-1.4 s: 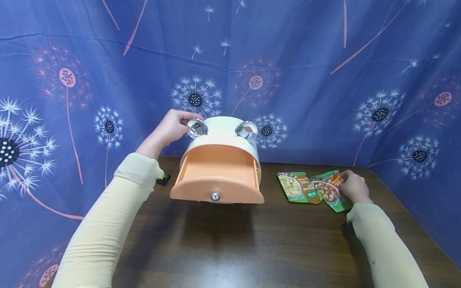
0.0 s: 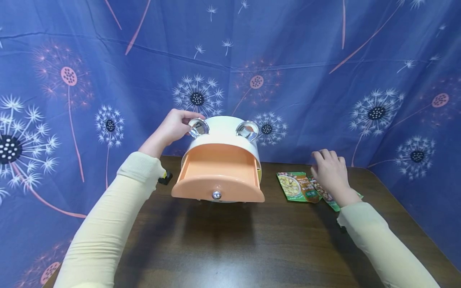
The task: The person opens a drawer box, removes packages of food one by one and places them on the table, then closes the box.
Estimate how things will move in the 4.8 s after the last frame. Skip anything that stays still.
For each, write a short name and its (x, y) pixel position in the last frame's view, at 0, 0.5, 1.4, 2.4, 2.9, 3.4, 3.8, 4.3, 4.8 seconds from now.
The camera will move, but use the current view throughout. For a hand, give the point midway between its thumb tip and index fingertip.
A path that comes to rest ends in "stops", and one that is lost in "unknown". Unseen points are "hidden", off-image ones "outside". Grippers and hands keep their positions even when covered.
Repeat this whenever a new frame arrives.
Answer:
orange drawer: (218, 182) (218, 182) (218, 182) (218, 182) (218, 182) (219, 179) (220, 175) (220, 171) (220, 165)
right hand: (319, 161) (306, 152) (263, 164) (214, 204) (215, 202) (217, 196) (217, 191) (216, 185) (217, 175)

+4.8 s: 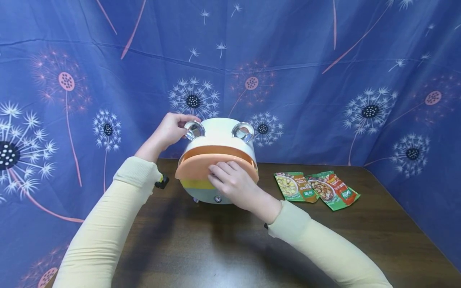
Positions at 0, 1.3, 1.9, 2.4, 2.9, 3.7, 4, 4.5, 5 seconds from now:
yellow drawer: (200, 184) (200, 184) (200, 184) (200, 184) (215, 179) (218, 180) (218, 180) stops
right hand: (213, 176) (216, 165) (216, 180) (214, 188) (217, 186) (218, 186) (218, 187) (217, 190) (217, 191)

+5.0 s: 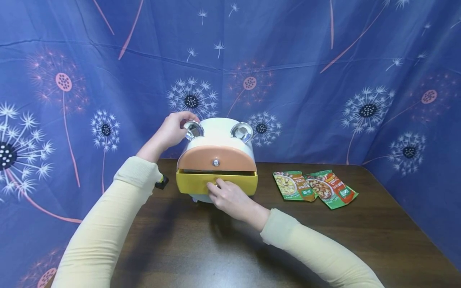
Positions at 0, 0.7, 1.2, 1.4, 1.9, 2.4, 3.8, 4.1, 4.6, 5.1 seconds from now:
yellow drawer: (217, 182) (216, 183) (216, 183) (216, 183) (216, 186) (217, 191) (216, 200) stops
right hand: (215, 191) (215, 191) (215, 192) (215, 192) (215, 195) (214, 201) (214, 216) (213, 217) (206, 204) (213, 186)

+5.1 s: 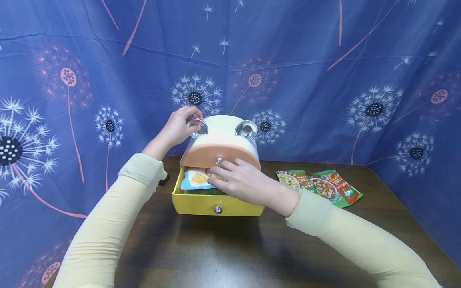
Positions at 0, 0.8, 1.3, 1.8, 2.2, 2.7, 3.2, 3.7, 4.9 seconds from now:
blue and white spouted pouch: (204, 178) (203, 178) (203, 177) (205, 178) (212, 173) (217, 166) (219, 144) (260, 134) (293, 190)
left hand: (204, 123) (204, 122) (204, 123) (204, 123) (204, 123) (204, 123) (194, 126) (192, 124) (198, 126)
right hand: (216, 183) (213, 185) (213, 183) (212, 181) (215, 167) (217, 152) (230, 126) (273, 111) (304, 178)

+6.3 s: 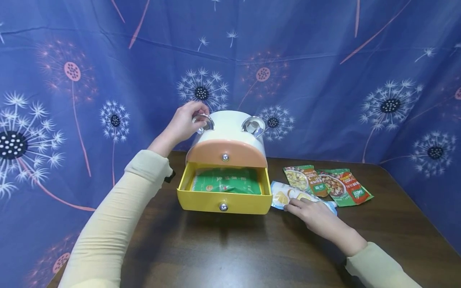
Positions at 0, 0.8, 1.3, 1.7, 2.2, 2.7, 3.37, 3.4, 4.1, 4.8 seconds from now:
blue and white spouted pouch: (302, 199) (301, 203) (281, 218) stops
plain green food packet: (227, 181) (227, 181) (227, 181) (227, 181) (227, 181) (227, 181) (227, 181) (227, 181) (207, 184) (212, 183)
right hand: (298, 213) (295, 224) (290, 196) (269, 176) (238, 179) (226, 190) (221, 190) (220, 190) (217, 189) (229, 182)

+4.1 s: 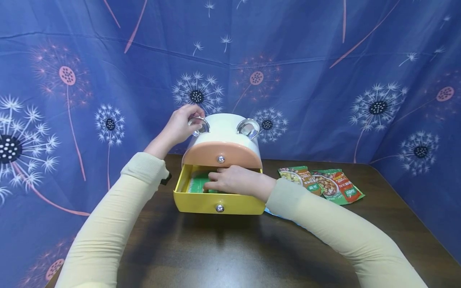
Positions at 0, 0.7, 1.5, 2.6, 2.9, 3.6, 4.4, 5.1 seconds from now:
plain green food packet: (204, 184) (208, 183) (212, 183) (214, 183) (215, 178) (215, 169) (242, 158) (295, 154)
right hand: (213, 190) (225, 183) (229, 180) (225, 178) (227, 172) (229, 159) (264, 151) (321, 149)

